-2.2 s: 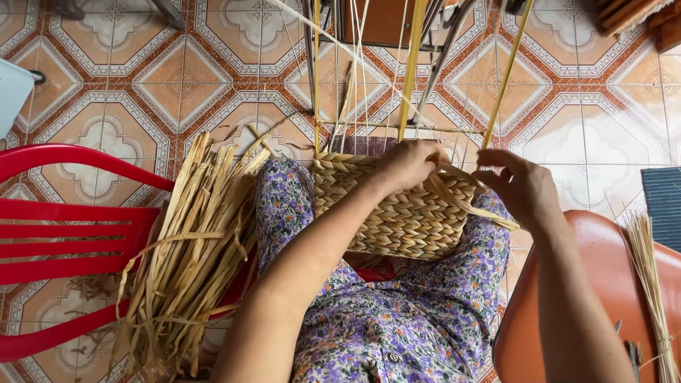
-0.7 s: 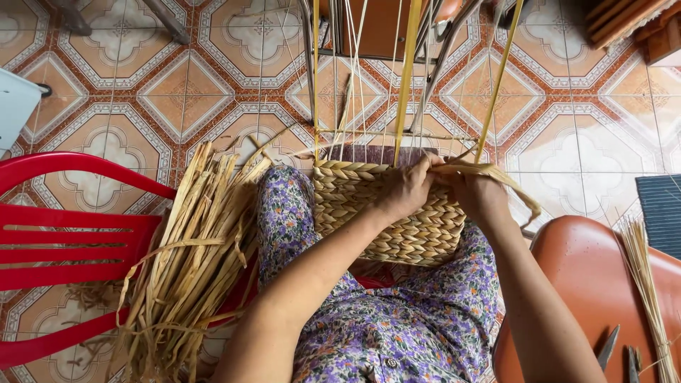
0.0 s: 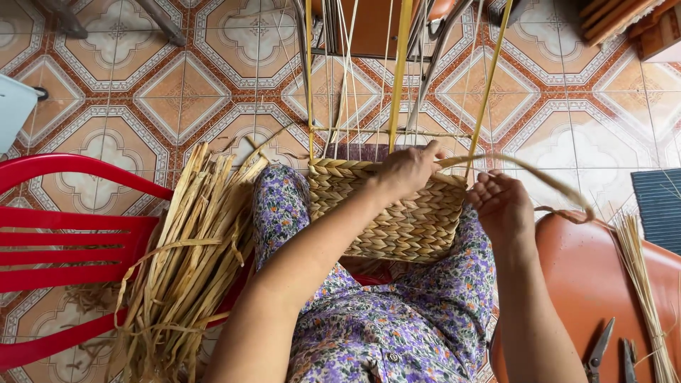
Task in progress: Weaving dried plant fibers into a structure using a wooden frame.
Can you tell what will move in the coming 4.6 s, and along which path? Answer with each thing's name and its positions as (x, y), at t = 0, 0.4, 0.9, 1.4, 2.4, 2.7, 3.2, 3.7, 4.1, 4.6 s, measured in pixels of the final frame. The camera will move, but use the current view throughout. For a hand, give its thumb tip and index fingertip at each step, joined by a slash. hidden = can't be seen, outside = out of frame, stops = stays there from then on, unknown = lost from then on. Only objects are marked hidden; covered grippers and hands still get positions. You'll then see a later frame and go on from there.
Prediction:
long dried fiber strand: (527, 168) (463, 174) (461, 173) (490, 179) (468, 203) (476, 210) (455, 186) (497, 138) (479, 94) (482, 111)
short dried fiber strand: (449, 180) (441, 181) (442, 180) (488, 153) (475, 168) (465, 175) (477, 172) (422, 235) (472, 184) (471, 176)
left hand: (439, 161)/(435, 158) (446, 173)/(445, 167) (438, 160)/(433, 148) (457, 162)/(448, 169) (449, 162)/(447, 165) (457, 164)/(462, 167) (444, 174)/(450, 147) (464, 183)/(457, 180) (455, 164)/(452, 162) (460, 151)/(458, 156)
right hand: (506, 176)/(495, 174) (477, 177)/(482, 170) (475, 186)/(479, 183) (503, 157)/(503, 155) (498, 167)/(487, 163) (475, 183)/(478, 173) (477, 201)/(480, 190) (472, 154)/(477, 149) (482, 150)/(476, 136) (502, 148)/(492, 139)

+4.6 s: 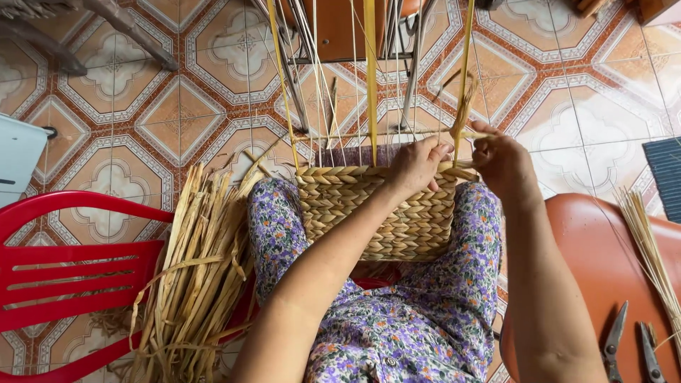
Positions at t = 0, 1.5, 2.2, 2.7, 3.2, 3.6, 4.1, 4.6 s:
long dried fiber strand: (464, 106) (350, 183) (472, 222) (449, 221) (417, 199) (468, 191) (313, 92) (317, 223)
short dried fiber strand: (462, 172) (460, 174) (424, 117) (430, 173) (404, 221) (412, 223) (421, 205) (418, 233)
left hand: (446, 149)/(446, 154) (457, 158)/(452, 167) (455, 149)/(448, 148) (428, 199)/(437, 190) (412, 174)/(421, 167) (457, 153)/(451, 158) (379, 145)/(351, 115) (419, 194)/(407, 194)
right hand: (489, 141)/(479, 133) (471, 175)/(470, 168) (458, 166)/(452, 157) (462, 174)/(456, 151) (446, 154)/(448, 150) (452, 154)/(453, 146) (441, 157)/(440, 156) (445, 157)/(445, 153)

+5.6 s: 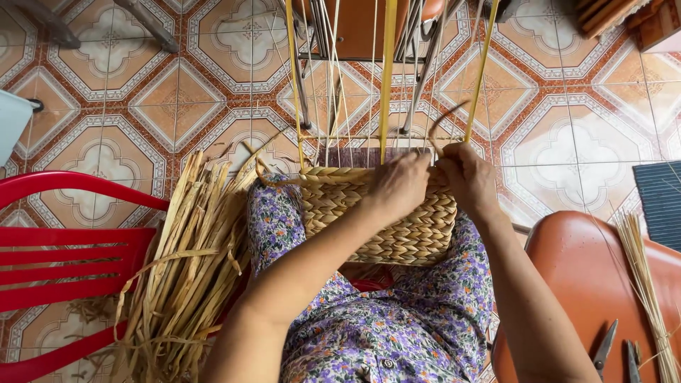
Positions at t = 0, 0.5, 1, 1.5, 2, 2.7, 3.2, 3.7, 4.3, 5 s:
long dried fiber strand: (319, 179) (308, 192) (371, 199) (370, 200) (372, 198) (355, 204) (355, 204) (316, 192) (321, 187) (369, 168)
short dried fiber strand: (442, 119) (422, 155) (402, 150) (381, 145) (381, 145) (381, 145) (381, 145) (381, 145) hidden hidden
broad dried fiber strand: hidden hidden hidden (196, 184) (219, 186) (329, 185) (300, 187) (315, 201) (316, 187) (401, 145)
left hand: (435, 168)/(427, 161) (421, 170)/(419, 155) (323, 160)/(321, 161) (209, 197)/(209, 198) (209, 211)/(206, 211) (264, 189)/(285, 178) (405, 191)/(414, 170) (437, 159)/(433, 155) (428, 163)/(428, 163) (398, 149)/(390, 139)
right hand: (444, 161)/(445, 155) (437, 165)/(433, 159) (442, 159)/(444, 155) (451, 167)/(449, 157) (459, 161)/(458, 154) (397, 207)/(403, 169) (429, 179)/(423, 176) (457, 169)/(461, 170) (447, 150)/(450, 149) (426, 162)/(430, 153)

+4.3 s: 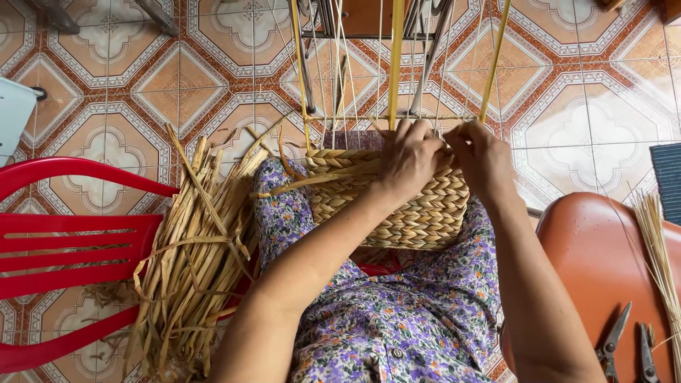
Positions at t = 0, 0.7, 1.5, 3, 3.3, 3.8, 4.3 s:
long dried fiber strand: (325, 179) (374, 158) (394, 179) (326, 154) (325, 157) (320, 162) (315, 185)
broad dried fiber strand: (319, 179) (406, 134) (307, 87) (336, 99) (379, 41) (306, 202) (302, 211)
left hand: (434, 151)/(434, 152) (403, 138)/(395, 128) (385, 98)/(410, 72) (411, 148)/(402, 149) (413, 131)/(413, 131) (414, 148)/(400, 112) (394, 156)/(388, 157)
right hand: (453, 138)/(457, 137) (432, 150)/(436, 141) (433, 145)/(436, 147) (417, 144)/(419, 137) (426, 144)/(428, 140) (415, 147)/(411, 141) (418, 146)/(415, 139)

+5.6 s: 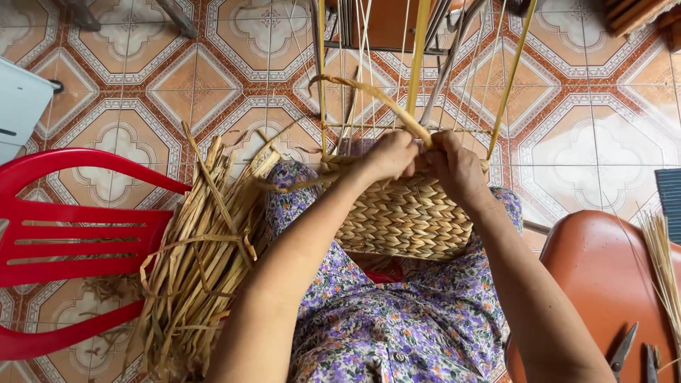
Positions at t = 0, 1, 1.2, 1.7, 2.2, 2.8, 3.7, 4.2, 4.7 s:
long dried fiber strand: (372, 94) (383, 159) (342, 163) (318, 151) (330, 148) (363, 124) (404, 183) (397, 191) (398, 190)
broad dried fiber strand: (314, 183) (385, 182) (311, 218) (312, 171) (310, 193) (403, 159) (430, 161) (457, 152) (431, 142)
left hand: (416, 144)/(419, 149) (377, 160)/(369, 149) (405, 171)/(405, 153) (400, 153)/(398, 138) (409, 149)/(413, 151) (397, 161)/(390, 155) (401, 137)/(403, 135) (384, 137)/(381, 139) (394, 147)/(386, 148)
right hand: (433, 150)/(434, 143) (432, 143)/(439, 141) (442, 136)/(441, 137) (417, 155)/(417, 142) (423, 146)/(422, 142) (421, 145)/(429, 140) (419, 154)/(415, 150) (428, 151)/(422, 143) (443, 144)/(443, 135)

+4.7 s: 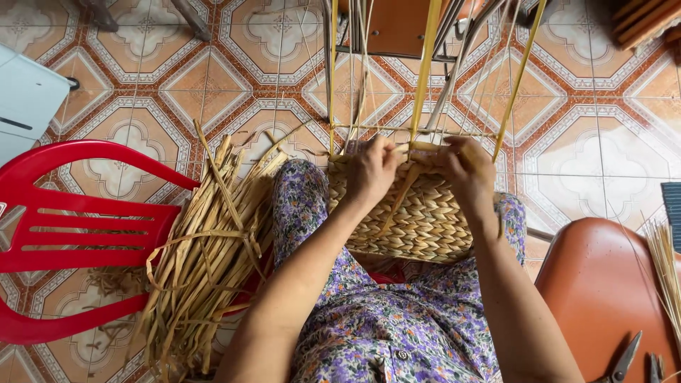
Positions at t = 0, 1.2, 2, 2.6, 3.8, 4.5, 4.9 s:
long dried fiber strand: (402, 195) (399, 201) (399, 201) (401, 199) (381, 176) (343, 199) (373, 191)
broad dried fiber strand: (436, 148) (320, 178) (312, 205) (299, 211) (299, 214) (366, 137) (407, 98)
left hand: (399, 152)/(391, 153) (272, 174)/(290, 167) (281, 198)/(300, 194) (364, 174)/(362, 160) (380, 192)/(378, 187) (366, 150)/(355, 148) (400, 130)/(405, 138)
right hand: (448, 150)/(448, 141) (450, 157)/(446, 149) (398, 166)/(403, 151) (429, 152)/(424, 145) (407, 160)/(404, 147) (400, 155)/(401, 147) (415, 150)/(412, 147)

